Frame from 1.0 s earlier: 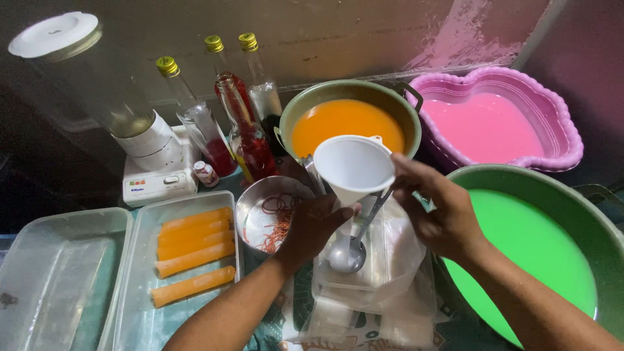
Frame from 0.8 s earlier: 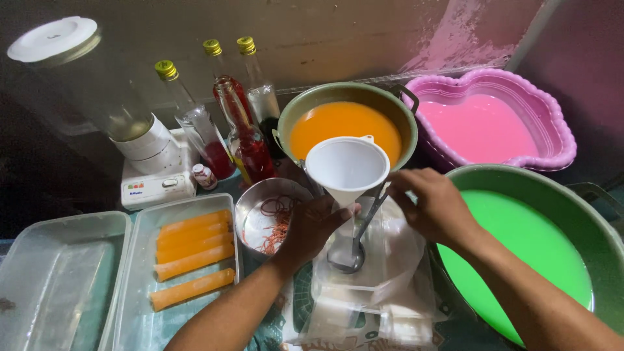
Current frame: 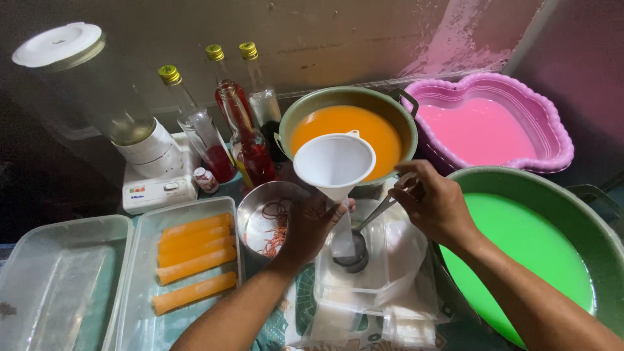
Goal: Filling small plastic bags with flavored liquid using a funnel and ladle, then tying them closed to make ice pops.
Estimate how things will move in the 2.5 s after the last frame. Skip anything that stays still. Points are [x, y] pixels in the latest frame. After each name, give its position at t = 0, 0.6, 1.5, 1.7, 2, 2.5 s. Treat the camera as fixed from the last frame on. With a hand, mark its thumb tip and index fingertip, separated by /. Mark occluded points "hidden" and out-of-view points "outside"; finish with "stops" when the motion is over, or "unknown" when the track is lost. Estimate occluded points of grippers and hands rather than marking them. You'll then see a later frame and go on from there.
white plastic funnel: [334, 166] [325, 162] [318, 165] [323, 162] [334, 164] [341, 169]
small metal ladle: [374, 214] [387, 215] [386, 155] [389, 160] [401, 149] [403, 129]
left hand: [348, 205]/[347, 199] [342, 200]/[342, 198] [337, 194]/[329, 182] [340, 194]/[338, 187] [360, 202]/[343, 214] [346, 208]/[330, 220]
right hand: [397, 196]/[396, 167] [404, 195]/[396, 193] [403, 154]/[401, 149] [401, 152]/[401, 150] [424, 130]/[424, 135] [449, 111]/[452, 117]

